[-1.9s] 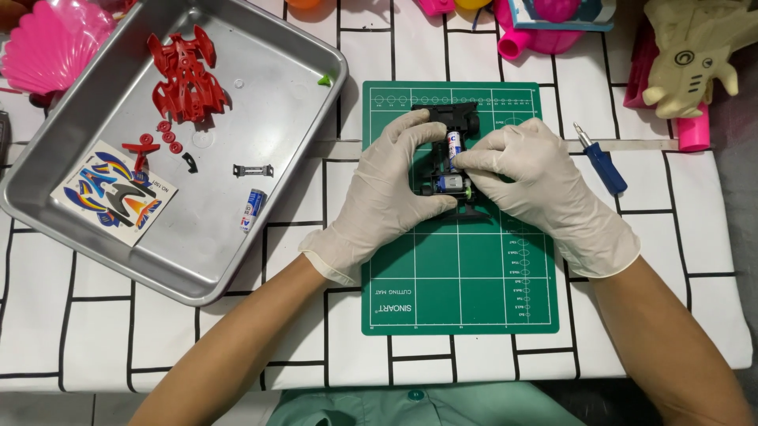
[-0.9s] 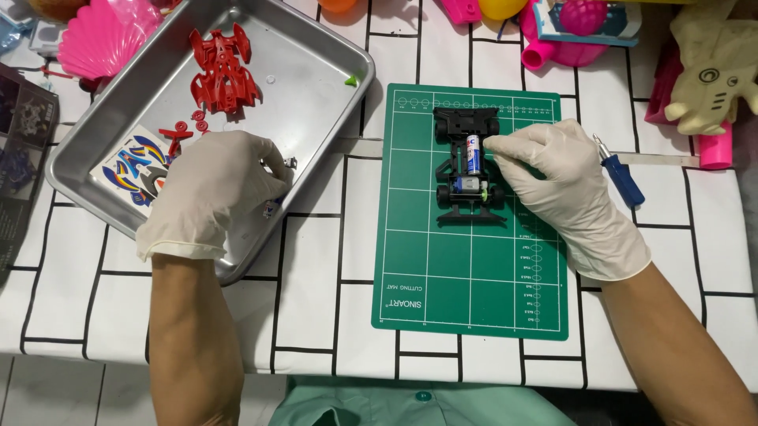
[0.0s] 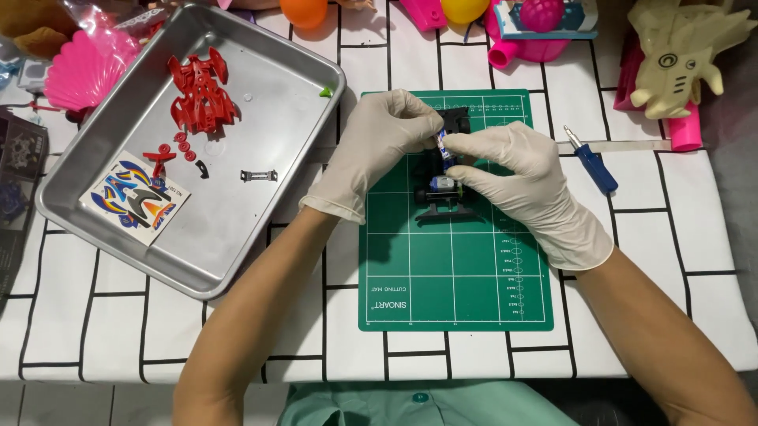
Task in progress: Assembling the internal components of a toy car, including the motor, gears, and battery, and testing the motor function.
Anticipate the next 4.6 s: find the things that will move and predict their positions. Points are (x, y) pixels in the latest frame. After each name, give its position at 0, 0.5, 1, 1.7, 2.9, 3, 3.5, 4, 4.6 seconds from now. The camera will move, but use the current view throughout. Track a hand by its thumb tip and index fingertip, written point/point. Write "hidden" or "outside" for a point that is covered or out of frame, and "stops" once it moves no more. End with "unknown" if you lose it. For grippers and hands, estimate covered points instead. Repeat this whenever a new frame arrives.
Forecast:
blue and white AA battery: (445, 148) (441, 148) (434, 151) (433, 162) stops
left hand: (449, 127)/(443, 123) (421, 109)/(423, 98) (426, 120)/(436, 102) (429, 154)/(436, 119) (440, 156)/(447, 99) (440, 155)/(439, 86) (456, 174)/(447, 132) (460, 172)/(443, 135) (463, 175)/(448, 138)
right hand: (445, 160)/(445, 136) (453, 152)/(445, 139) (444, 158)/(434, 151) (444, 170)/(435, 172) (439, 170)/(443, 175) (438, 170)/(443, 175) (442, 171)/(447, 172) stops

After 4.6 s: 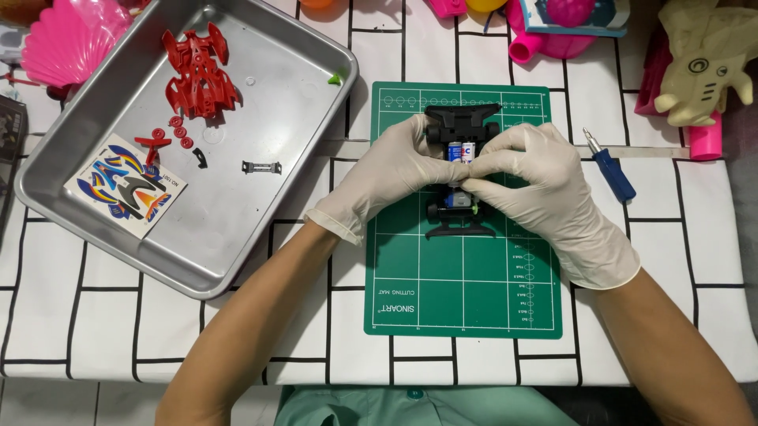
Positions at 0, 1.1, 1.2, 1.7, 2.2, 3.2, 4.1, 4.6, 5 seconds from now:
black toy car chassis: (461, 170) (470, 177) (470, 177) stops
blue and white AA battery: (455, 162) (464, 172) (465, 172) stops
blue and white AA battery: (468, 161) (480, 172) (480, 172) (482, 174) stops
left hand: (484, 181)/(467, 139) (488, 197)/(449, 105) (485, 196)/(442, 101) (484, 192)/(442, 101) (488, 201)/(449, 110) (493, 202)/(463, 113) (484, 199)/(459, 120) stops
right hand: (460, 174)/(467, 173) (480, 142)/(495, 113) (482, 145)/(495, 117) (482, 148)/(497, 126) (484, 146)/(501, 128) (489, 144)/(499, 128) (491, 152)/(500, 135) stops

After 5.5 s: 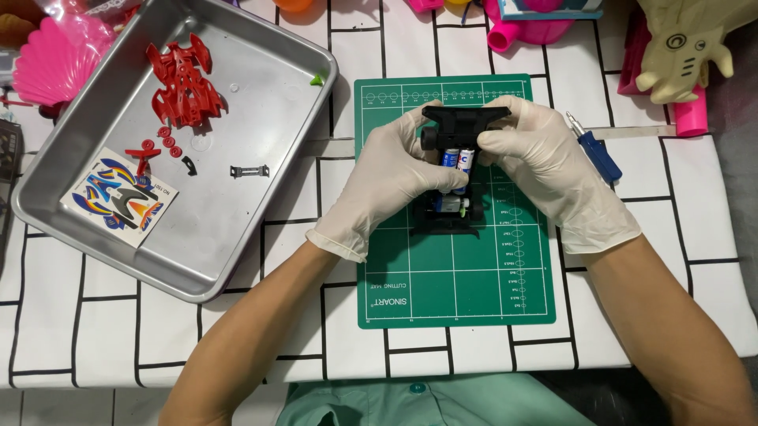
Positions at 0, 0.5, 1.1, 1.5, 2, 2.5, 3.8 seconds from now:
left hand: (466, 184)/(441, 109) (473, 193)/(447, 114) (472, 192)/(450, 117) (472, 190)/(449, 116) (460, 164)/(392, 67) (458, 162)/(415, 100) (452, 209)/(436, 149)
right hand: (470, 141)/(477, 121) (469, 141)/(470, 123) (478, 146)/(475, 133) (475, 143)/(475, 131) (475, 128)/(471, 93) (460, 133)/(472, 95) (460, 194)/(436, 120)

